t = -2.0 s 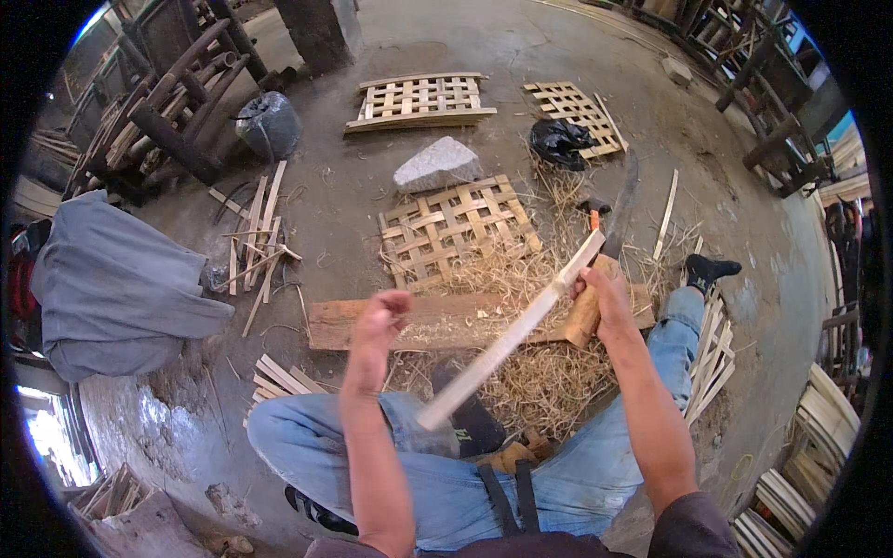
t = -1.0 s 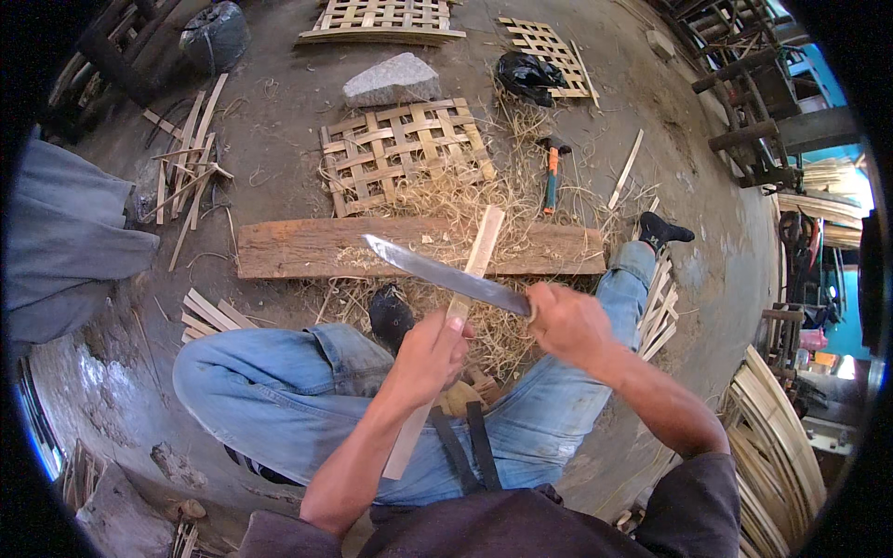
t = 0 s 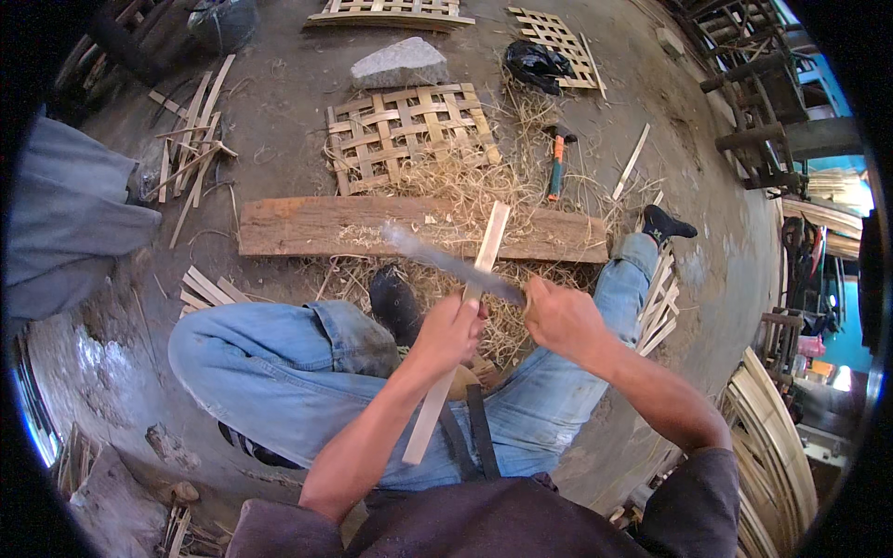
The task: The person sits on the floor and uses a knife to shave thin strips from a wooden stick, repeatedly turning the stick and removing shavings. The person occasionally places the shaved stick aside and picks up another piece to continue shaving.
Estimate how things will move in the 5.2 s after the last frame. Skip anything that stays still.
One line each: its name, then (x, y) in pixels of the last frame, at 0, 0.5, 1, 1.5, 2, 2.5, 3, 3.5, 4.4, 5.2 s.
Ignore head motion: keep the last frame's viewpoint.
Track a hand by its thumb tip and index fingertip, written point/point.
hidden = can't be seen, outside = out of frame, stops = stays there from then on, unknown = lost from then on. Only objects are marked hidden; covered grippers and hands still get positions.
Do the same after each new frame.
flat bamboo strip: (462, 326) (458, 333) (470, 339) (463, 340) (466, 343) (458, 328) (464, 327) (466, 324) (466, 352) (468, 344)
long knife with wooden handle: (477, 276) (481, 293) (506, 255) (503, 271) (513, 254) (454, 279) (556, 221) (559, 216) (521, 221) (551, 223)
left hand: (472, 304)/(480, 322) (471, 309)/(478, 326) (483, 317)/(490, 334) (477, 321)/(484, 337) (483, 322)/(492, 334) (470, 318)/(486, 318) (471, 319)/(481, 331) (475, 318)/(482, 331) (484, 327)/(499, 334) (477, 315)/(493, 331)
right hand: (538, 300)/(546, 294) (548, 310)/(554, 298) (561, 289)/(566, 273) (562, 283)/(567, 275) (573, 279)/(581, 267) (526, 320)/(532, 309) (579, 289)/(588, 275) (580, 289)/(587, 272) (518, 281)/(528, 258) (578, 290)/(582, 273)

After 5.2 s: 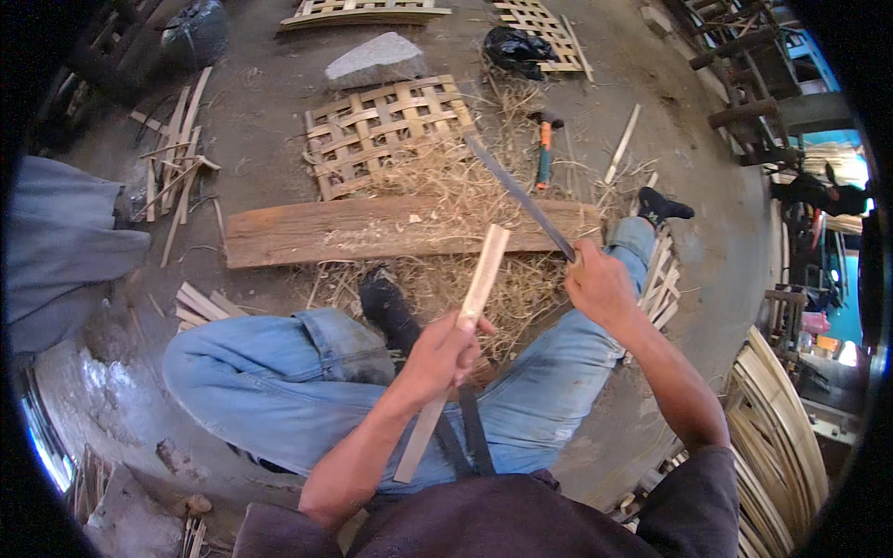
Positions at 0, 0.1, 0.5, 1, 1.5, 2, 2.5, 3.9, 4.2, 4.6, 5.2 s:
flat bamboo strip: (455, 346) (435, 341) (314, 173) (371, 209) (388, 227) (382, 236) (387, 236) (399, 246) (406, 248) (423, 252) (448, 247)
long knife with wooden handle: (536, 213) (507, 234) (493, 246) (490, 266) (389, 270) (383, 288) (398, 280) (336, 325) (340, 327) (372, 301) (379, 282)
left hand: (461, 316)/(480, 330) (436, 293)/(457, 305) (319, 159)/(324, 139) (267, 163)/(289, 129) (315, 214)/(311, 163) (296, 256)/(287, 210) (305, 268)/(272, 232) (270, 263)/(255, 201) (284, 269)/(265, 208) (261, 312)/(293, 225) (309, 318)/(325, 220)
right hand: (568, 281)/(572, 264) (564, 275)/(569, 256) (484, 305)/(493, 293) (474, 329)/(485, 305) (416, 360)/(423, 320) (405, 364)/(414, 327) (433, 361)/(438, 322) (402, 399)/(402, 366) (422, 377)/(420, 358) (421, 375)/(430, 352) (428, 361)/(435, 336)

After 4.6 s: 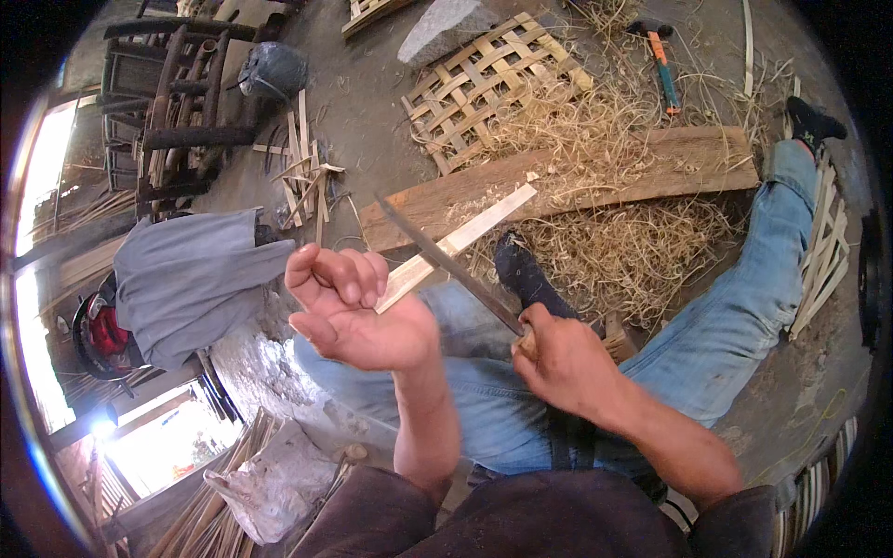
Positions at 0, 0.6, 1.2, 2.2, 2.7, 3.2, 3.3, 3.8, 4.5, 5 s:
flat bamboo strip: (456, 243) (471, 237) (461, 243) (476, 234) (464, 236) (450, 229) (451, 226) (442, 262) (444, 242) (436, 241)
long knife with wooden handle: (469, 282) (470, 263) (460, 280) (460, 291) (474, 273) (479, 255) (522, 248) (524, 197) (470, 258) (443, 276)
left hand: (281, 332)/(311, 255) (295, 339)/(321, 250) (294, 368)/(330, 248) (318, 403)/(327, 284) (310, 410)/(320, 302) (287, 353)/(299, 277) (287, 344)/(303, 272) (359, 324)/(359, 299) (340, 296)/(343, 282) (338, 282)/(344, 286)
right hand: (520, 357)/(535, 331) (525, 344)/(538, 315) (512, 347)/(526, 318) (527, 347)/(529, 311) (527, 332)/(534, 301) (524, 310)/(541, 291) (509, 277)/(527, 269) (475, 229)/(486, 226) (495, 333)/(521, 298) (477, 358)/(491, 329)

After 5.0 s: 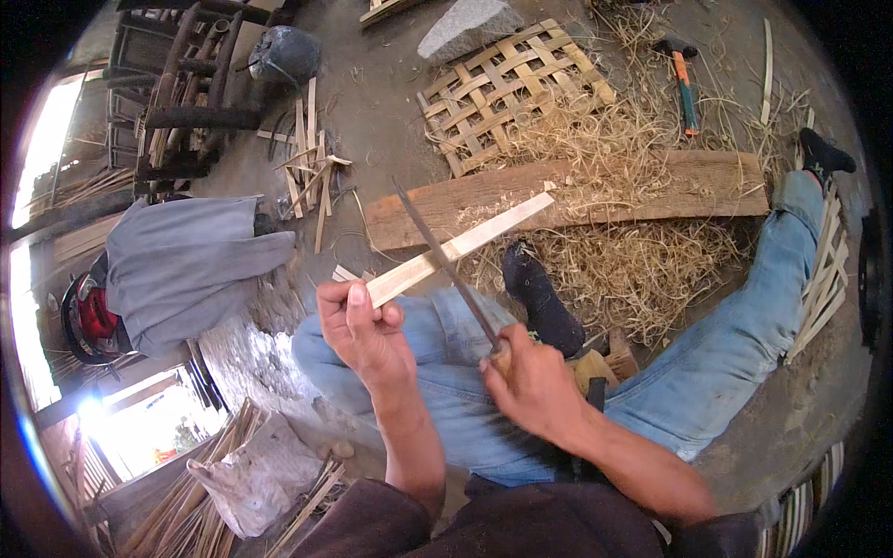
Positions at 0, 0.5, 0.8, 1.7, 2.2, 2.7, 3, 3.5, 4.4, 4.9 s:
flat bamboo strip: (458, 247) (452, 243) (451, 239) (464, 239) (461, 243) (464, 249) (461, 248) (465, 244) (458, 229) (454, 227)
long knife with wooden handle: (458, 282) (558, 237) (559, 262) (489, 276) (583, 228) (524, 252) (494, 266) (508, 247) (536, 207) (459, 287)
left hand: (351, 283)/(356, 287) (347, 279)/(350, 273) (359, 283)/(349, 269) (365, 293)/(357, 289) (356, 290)/(347, 281) (372, 298)/(359, 272) (373, 293)/(360, 276) (361, 289)/(361, 270) (365, 255)/(366, 268) (344, 247)/(358, 265)
right hand: (487, 369)/(503, 340) (556, 303)/(574, 288) (548, 318)/(574, 281) (531, 347)/(543, 324) (588, 290)/(598, 271) (530, 341)/(554, 314) (498, 353)/(517, 328) (542, 316)/(558, 301) (550, 305)/(567, 291) (478, 359)/(496, 333)

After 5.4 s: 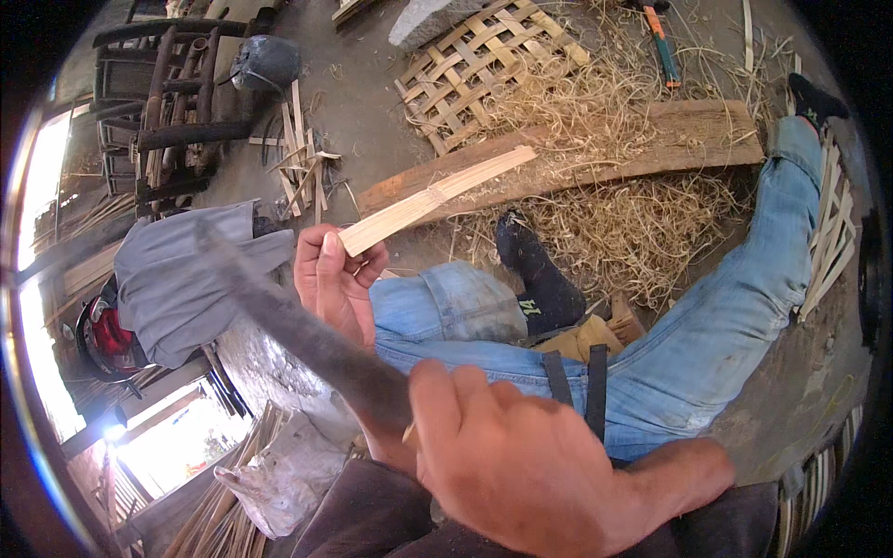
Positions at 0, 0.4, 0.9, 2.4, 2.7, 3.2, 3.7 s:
flat bamboo strip: (438, 194) (442, 190) (438, 189) (446, 181) (459, 182) (460, 180) (484, 177)
long knife with wooden handle: (332, 356) (442, 250) (425, 262) (458, 235) (511, 200) (471, 233) (538, 194)
left hand: (327, 229)/(339, 226) (328, 236)/(344, 233) (328, 233)/(345, 238) (323, 230)/(327, 215) (312, 240)/(312, 217) (334, 287)/(345, 235) (366, 291)/(363, 241)
right hand: (423, 427)/(457, 390) (485, 331)/(509, 313) (480, 343)/(499, 318) (522, 289)/(539, 268) (537, 276)/(560, 242) (527, 318)/(534, 282) (569, 258)/(576, 239)

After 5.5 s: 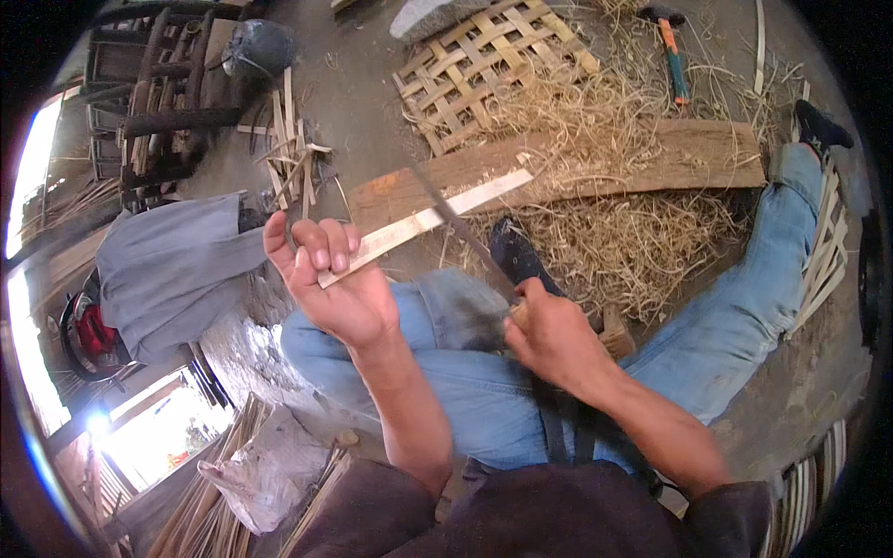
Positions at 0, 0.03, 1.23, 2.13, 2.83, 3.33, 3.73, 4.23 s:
flat bamboo strip: (426, 220) (425, 222) (450, 208) (423, 219) (427, 216) (434, 216) (431, 215) (424, 216)
long knife with wooden handle: (474, 246) (459, 247) (508, 209) (503, 202) (434, 240) (483, 227) (518, 209) (547, 206)
left hand: (285, 247)/(269, 211) (286, 258)/(272, 218) (290, 288)/(313, 255) (299, 256)/(292, 260) (298, 256)/(287, 258) (300, 256)/(288, 257) (300, 255)/(288, 256) (288, 255)/(295, 247)
right hand: (514, 322)/(527, 301) (507, 329)/(521, 305) (539, 269)/(549, 253) (529, 271)/(544, 260) (474, 318)/(490, 303) (516, 289)/(528, 275) (545, 266)/(556, 252) (569, 260)/(582, 246)

